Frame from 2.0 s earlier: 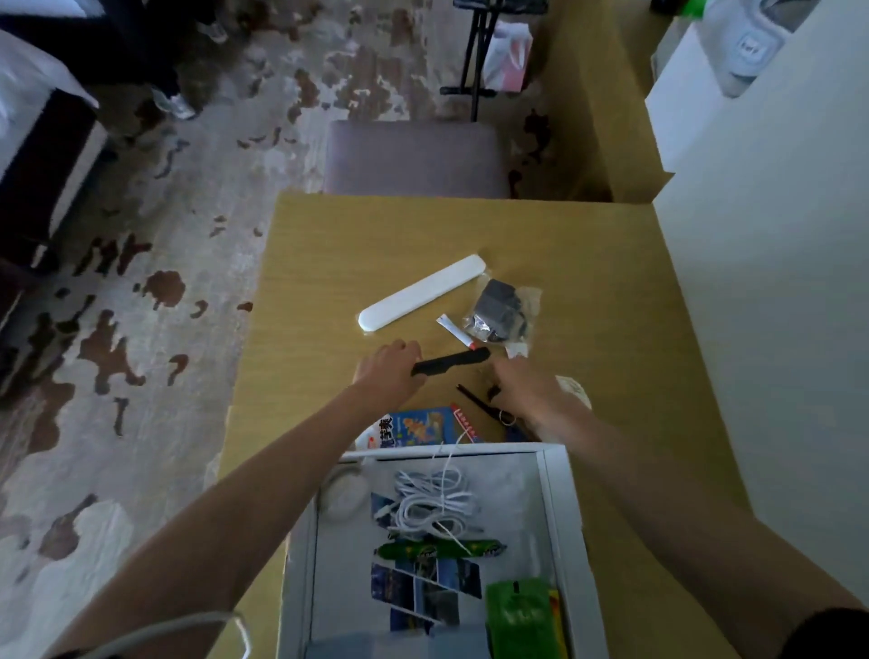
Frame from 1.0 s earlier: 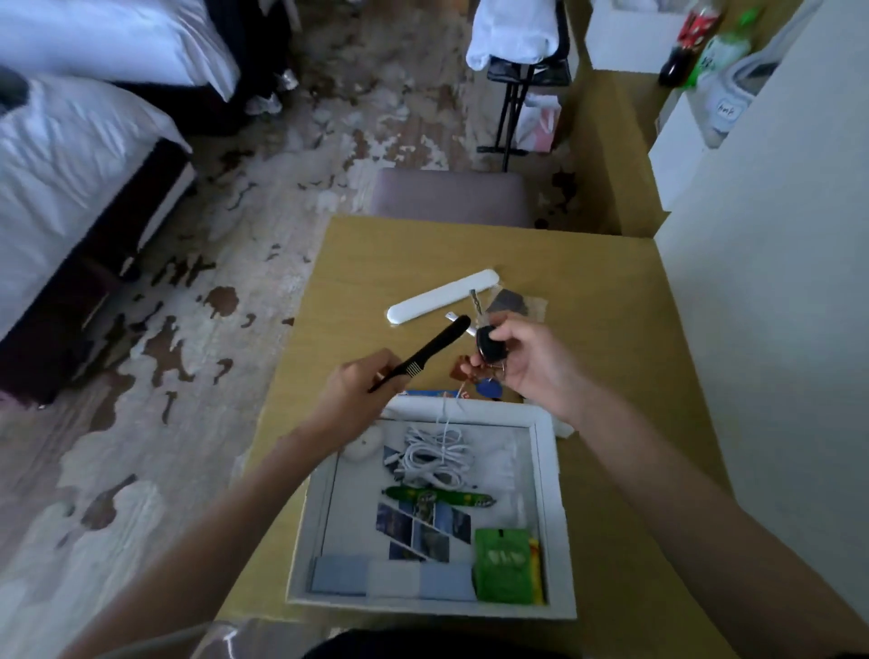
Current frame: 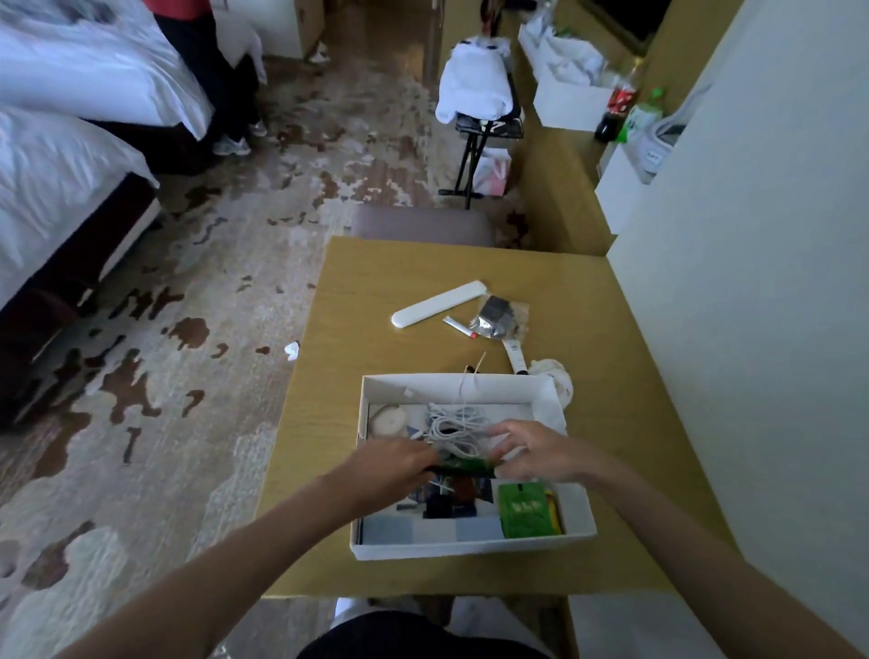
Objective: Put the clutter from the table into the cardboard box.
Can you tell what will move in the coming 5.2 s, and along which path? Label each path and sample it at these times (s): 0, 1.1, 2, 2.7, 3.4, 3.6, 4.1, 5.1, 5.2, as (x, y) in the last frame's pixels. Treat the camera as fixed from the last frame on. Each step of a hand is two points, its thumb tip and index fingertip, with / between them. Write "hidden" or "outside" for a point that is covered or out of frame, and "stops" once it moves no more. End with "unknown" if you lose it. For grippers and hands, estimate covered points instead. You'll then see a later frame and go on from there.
black comb: (459, 470) (485, 474) (472, 458) stops
blue snack packet: (441, 379) (441, 379) (441, 379) (441, 379) (406, 333) (405, 330) (436, 436) (430, 475) (430, 475)
black pen: (488, 370) (488, 370) (488, 370) (492, 362) (483, 357) (507, 330) (508, 390) (441, 497) (438, 495)
small red and white packet: (477, 375) (477, 375) (477, 375) (477, 375) (491, 341) (495, 331) (488, 373) (455, 467) (452, 475)
left hand: (433, 469)/(437, 460) (448, 486)/(458, 478) (440, 338)/(448, 340) (424, 401)/(423, 375) (392, 352)/(380, 341) (383, 352)/(381, 344) (411, 438)/(413, 427) (390, 430)/(401, 420) (387, 424)/(398, 418)
right hand: (496, 475)/(482, 438) (526, 504)/(519, 482) (490, 355)/(493, 356) (478, 356)/(483, 362) (469, 361)/(474, 365) (482, 312)/(491, 335) (472, 394)/(494, 392) (450, 501)/(440, 493) (444, 501)/(434, 495)

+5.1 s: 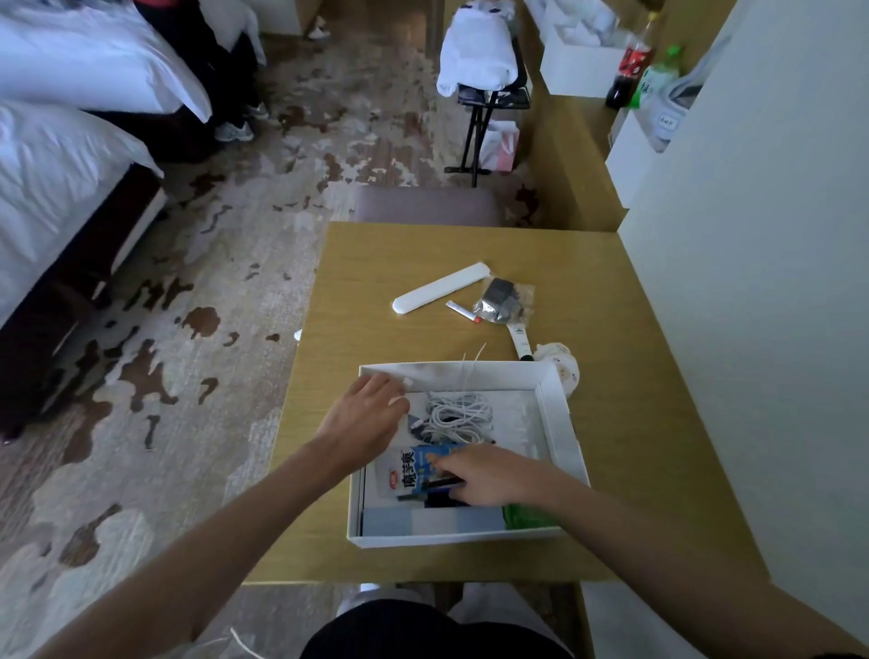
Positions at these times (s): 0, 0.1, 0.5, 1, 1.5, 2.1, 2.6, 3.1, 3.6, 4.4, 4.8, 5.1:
black pen: (441, 486) (439, 485) (438, 481) (428, 505) (428, 505) (428, 505) (428, 505) (428, 505) hidden hidden hidden hidden
small red and white packet: (455, 456) (452, 465) (441, 499) (441, 499) (441, 499) (441, 499) (441, 499) (441, 499) hidden hidden hidden hidden
long white case: (441, 288) (441, 288) (441, 288) (441, 288) (441, 288) (449, 282) (429, 272) (457, 375) (475, 497) (459, 512) stops
mini toothpaste tube: (463, 311) (463, 311) (463, 311) (463, 311) (461, 308) (449, 333) (478, 306) (492, 331) (474, 404) (429, 462) (446, 485) (442, 488)
left hand: (388, 421)/(399, 410) (384, 415)/(395, 408) (372, 406)/(387, 398) (380, 373)/(394, 352) (401, 328)/(408, 319) (434, 302)/(423, 283) (399, 301)/(395, 278) (405, 406)/(413, 368) (421, 510)/(444, 468) (403, 513)/(420, 489) (388, 482)/(391, 483) (393, 395)/(405, 394)
right hand: (450, 491)/(441, 482) (444, 491)/(434, 485) (440, 492)/(429, 487) (456, 397)/(446, 395) (468, 306)/(463, 310) (456, 326)/(459, 328) (473, 295)/(470, 300) (490, 338)/(481, 329) (483, 417)/(478, 408) (438, 469)/(432, 456) (451, 475)/(441, 470) (477, 396)/(471, 396)

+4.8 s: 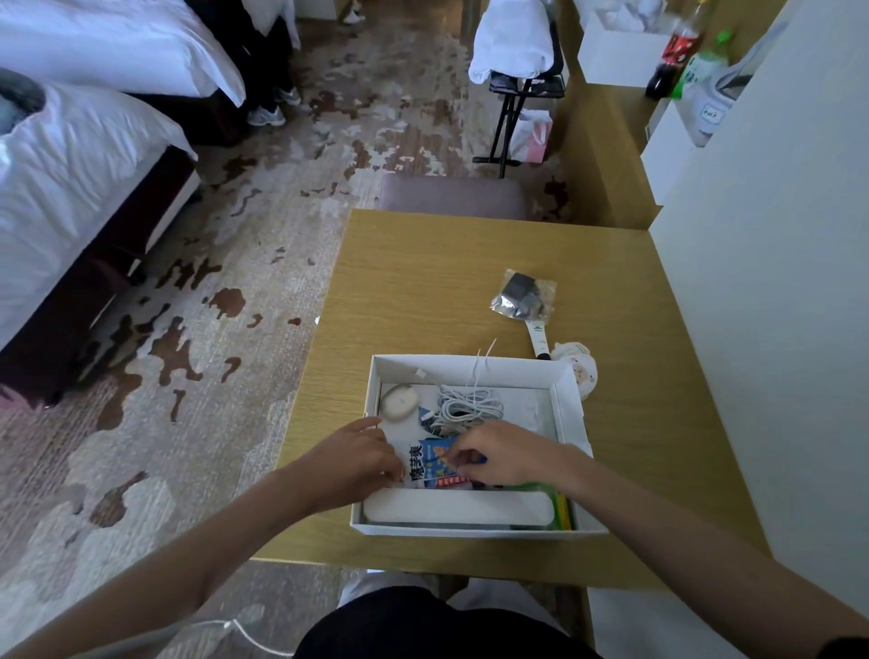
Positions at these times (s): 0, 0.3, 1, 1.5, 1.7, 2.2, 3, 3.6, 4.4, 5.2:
white tube with black cap: hidden hidden (535, 337) (559, 341) (578, 333) (542, 320) (447, 465) (433, 471) stops
power adapter in plastic bag: (523, 296) (523, 296) (523, 296) (528, 299) (516, 300) (469, 295) (376, 364) (512, 413) (515, 429) (514, 435)
left hand: (393, 473)/(397, 473) (404, 387)/(415, 386) (459, 311)/(472, 314) (548, 297)/(509, 262) (529, 309)/(495, 268) (480, 305)/(464, 289) (380, 388)/(358, 352) (512, 433)/(498, 384) (518, 428)/(528, 383) (534, 348)/(541, 346)
right hand: (457, 470)/(448, 464) (488, 392)/(482, 392) (535, 341)/(544, 337) (572, 326)/(582, 336) (593, 323)/(601, 330) (559, 317)/(562, 319) (464, 465)/(470, 452) (546, 388)/(553, 371) (597, 376)/(605, 361) (573, 377)/(592, 355)

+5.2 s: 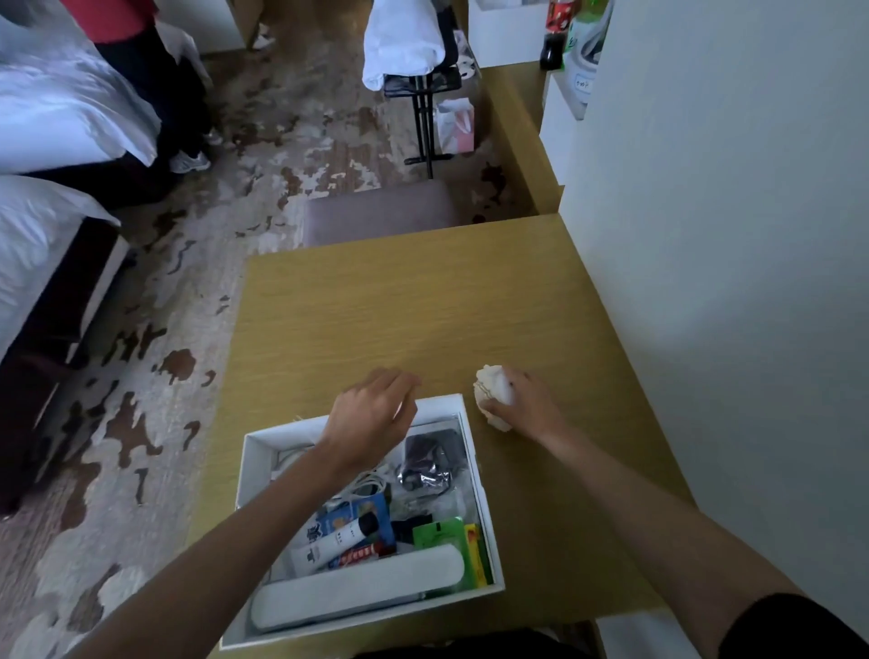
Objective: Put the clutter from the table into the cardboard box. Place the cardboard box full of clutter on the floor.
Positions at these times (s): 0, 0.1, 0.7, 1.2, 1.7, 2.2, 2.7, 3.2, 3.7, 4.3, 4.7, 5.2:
white cloth pouch: (496, 387) (506, 382) (593, 378) (530, 325) (377, 357) (378, 434) (412, 447) (432, 459) stops
white cloth pouch: (492, 414) (492, 414) (516, 392) (467, 335) (286, 383) (261, 444) (298, 449) (401, 450) (425, 433) (440, 431) (410, 442) (410, 442)
left hand: (405, 393)/(414, 388) (427, 372)/(433, 368) (514, 414)/(508, 370) (482, 331)/(455, 309) (309, 382)/(277, 351) (281, 468)/(265, 414) (305, 480)/(296, 418) (401, 477)/(395, 431) (414, 458)/(425, 421) (443, 481)/(450, 429) (356, 437)/(358, 399) (267, 523)/(263, 485)
right hand: (481, 399)/(503, 367) (490, 388)/(512, 363) (578, 374)/(597, 360) (521, 314)/(522, 321) (358, 357)/(358, 347) (343, 467)/(364, 415) (411, 489)/(412, 437) (454, 466)/(454, 440) (457, 450)/(454, 439) (455, 418)/(452, 395) (449, 405)/(447, 379) (456, 429)/(467, 389)

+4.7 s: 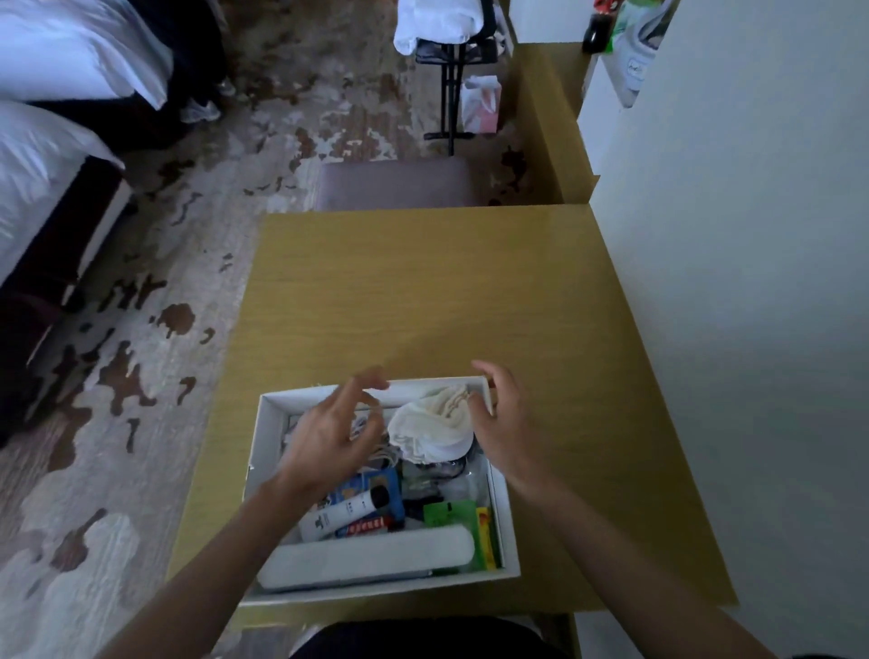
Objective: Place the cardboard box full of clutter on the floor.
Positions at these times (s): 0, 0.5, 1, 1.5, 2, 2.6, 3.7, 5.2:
white cardboard box: (380, 489) (379, 485) (365, 497) (254, 458) (72, 533) outside outside outside
left hand: (382, 409)/(386, 371) (276, 487)/(272, 448) (257, 496)/(278, 453) (147, 487)/(151, 466) outside outside outside outside
right hand: (474, 387)/(474, 360) (479, 412)/(493, 372) (485, 458)/(484, 465) (381, 398)/(384, 387) (197, 420)/(195, 392) outside outside outside

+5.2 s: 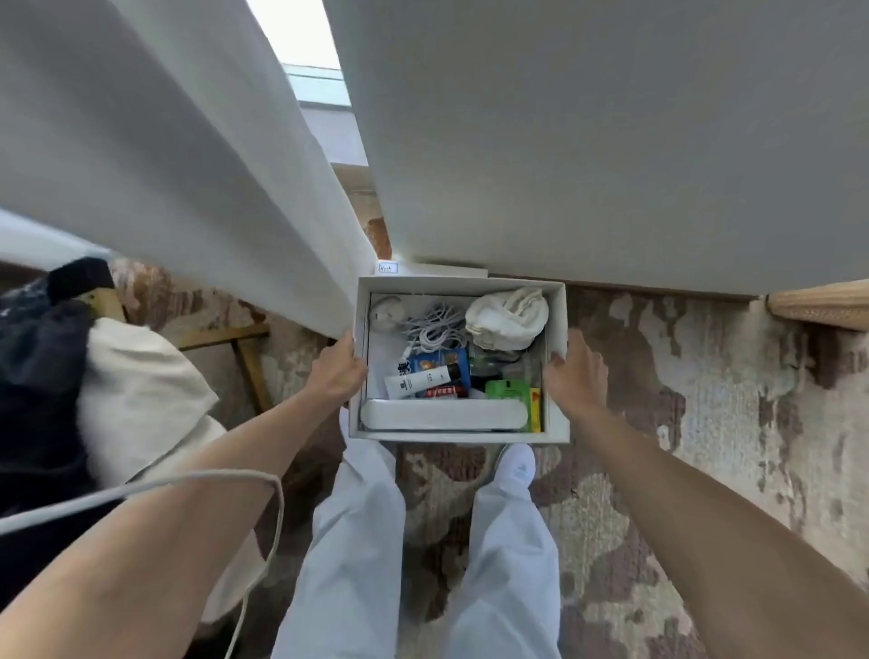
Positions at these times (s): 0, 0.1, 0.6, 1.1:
white cardboard box: (460, 359) (454, 347) (431, 315) (426, 305)
left hand: (356, 361)/(356, 328) (357, 348)/(358, 320) (356, 312)/(360, 287) (359, 303)/(366, 289)
right hand: (558, 360)/(562, 345) (546, 345)/(550, 333) (499, 312)/(503, 303) (490, 306)/(493, 293)

